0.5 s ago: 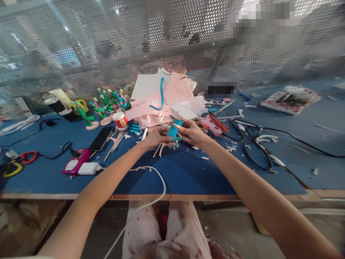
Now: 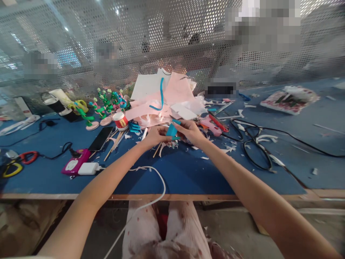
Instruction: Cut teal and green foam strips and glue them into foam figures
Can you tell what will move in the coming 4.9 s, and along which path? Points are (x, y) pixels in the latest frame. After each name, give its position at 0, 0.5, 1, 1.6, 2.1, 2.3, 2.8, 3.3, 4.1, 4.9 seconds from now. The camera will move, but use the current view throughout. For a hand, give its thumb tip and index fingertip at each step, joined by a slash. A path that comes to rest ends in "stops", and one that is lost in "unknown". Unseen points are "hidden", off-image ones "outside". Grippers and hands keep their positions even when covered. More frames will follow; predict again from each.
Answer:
teal foam piece, cut into strips: (172, 129) (173, 130) (172, 131) (171, 131) (170, 131) (170, 131) (169, 132) (169, 132) (169, 130) (160, 122)
blue-handled scissors: hidden hidden (202, 133) (202, 133) (202, 133) (202, 133) (202, 133) (202, 133) (202, 133) (191, 126)
left hand: (176, 140)/(173, 135) (174, 136)/(167, 118) (171, 128)/(169, 136) (170, 125)/(166, 137) (168, 128)/(164, 139) (168, 128)/(165, 138) (168, 129)/(163, 139) (168, 130)/(162, 140) (166, 129)/(162, 139) (157, 122)/(157, 131)
right hand: (173, 124)/(176, 131) (172, 126)/(175, 130) (173, 124)/(175, 130) (171, 125)/(175, 132) (169, 126)/(174, 132) (169, 125)/(174, 132) (169, 124)/(177, 134) (169, 125)/(176, 134) (175, 121)/(177, 131) (187, 131)/(199, 120)

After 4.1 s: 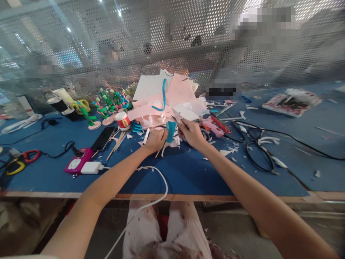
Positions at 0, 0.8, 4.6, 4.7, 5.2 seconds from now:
teal foam piece, cut into strips: (171, 131) (162, 123) (170, 98) stops
blue-handled scissors: (204, 135) (193, 127) hidden (180, 132) (180, 132)
left hand: (168, 130)/(164, 140) (159, 122)/(158, 132) (169, 99)/(169, 111) stops
right hand: (177, 122)/(179, 131) (189, 132)/(201, 121) unknown

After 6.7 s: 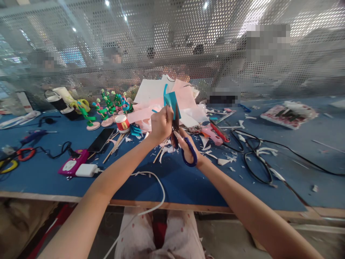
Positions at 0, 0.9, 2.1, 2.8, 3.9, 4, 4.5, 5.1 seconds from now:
teal foam piece, cut into strips: (172, 104) (171, 104) (172, 105) (172, 104) (170, 106) (170, 107) (173, 110) (179, 113)
left hand: (171, 107)/(170, 118) (171, 108)/(170, 119) (170, 109)/(169, 118) (170, 109)/(169, 120) (164, 105)/(166, 117) (164, 103)/(167, 114) (168, 106)/(168, 117) (176, 112)/(173, 122)

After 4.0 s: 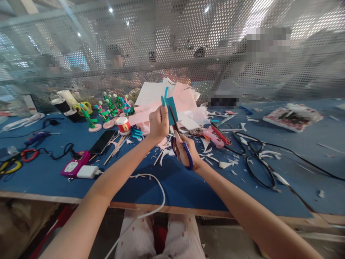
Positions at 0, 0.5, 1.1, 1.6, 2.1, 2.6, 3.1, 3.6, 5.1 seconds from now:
teal foam piece, cut into strips: (170, 109) (173, 112) (179, 116) (178, 116) (179, 116) (178, 117) (180, 117) (181, 118) (177, 125)
left hand: (165, 106)/(167, 117) (169, 109)/(169, 120) (176, 115)/(174, 125) (176, 115)/(174, 125) (176, 115)/(174, 125) (176, 115)/(174, 124) (178, 117)/(176, 125) (179, 117)/(177, 124) (184, 130)/(175, 130)
right hand: (176, 137)/(174, 147) (176, 137)/(175, 147) (179, 135)/(178, 145) (177, 135)/(178, 145) (178, 135)/(178, 146) (179, 135)/(178, 145) (177, 135)/(178, 145) (179, 134)/(179, 144) (182, 127)/(181, 127)

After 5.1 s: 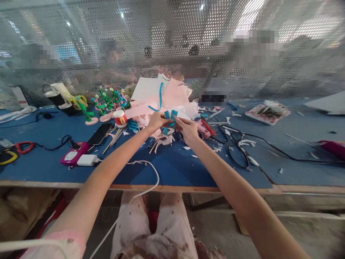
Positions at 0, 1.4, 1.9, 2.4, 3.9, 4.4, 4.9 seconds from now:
teal foam piece, cut into strips: (170, 117) (160, 125) (166, 124) (167, 130) (168, 133) (170, 133) (168, 130)
left hand: (176, 122)/(169, 122) (162, 131)/(162, 131) (160, 127)/(164, 126) (157, 130)/(164, 123) (159, 135)/(169, 129) (164, 137)/(165, 138) (162, 132)/(160, 134)
right hand: (174, 119)/(174, 119) (158, 132)/(159, 129) (169, 124)/(171, 127) (173, 125)/(180, 127) (177, 120)/(172, 122) (169, 122)/(170, 121) (172, 119)/(175, 123)

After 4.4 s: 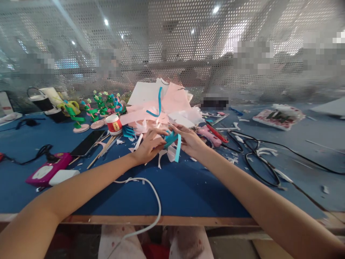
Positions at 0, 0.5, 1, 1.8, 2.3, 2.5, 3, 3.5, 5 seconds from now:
teal foam piece, cut into strips: (172, 140) (170, 136) (170, 134) (166, 136) (169, 135) (169, 135) (169, 134) (167, 133) (168, 136)
left hand: (164, 145)/(166, 146) (162, 138)/(160, 141) (166, 141)/(162, 143) (164, 136)/(162, 144) (166, 143)/(161, 138) (165, 140)/(161, 136) (164, 138)/(162, 133) (161, 134)/(157, 130) (157, 135)/(158, 124)
right hand: (171, 127)/(171, 126) (174, 122)/(178, 128) (174, 123)/(173, 129) (165, 137)/(166, 143) (167, 127)/(169, 138) (169, 125)/(170, 134) (172, 128)/(171, 131) (172, 128)/(171, 135) (174, 134)/(165, 130)

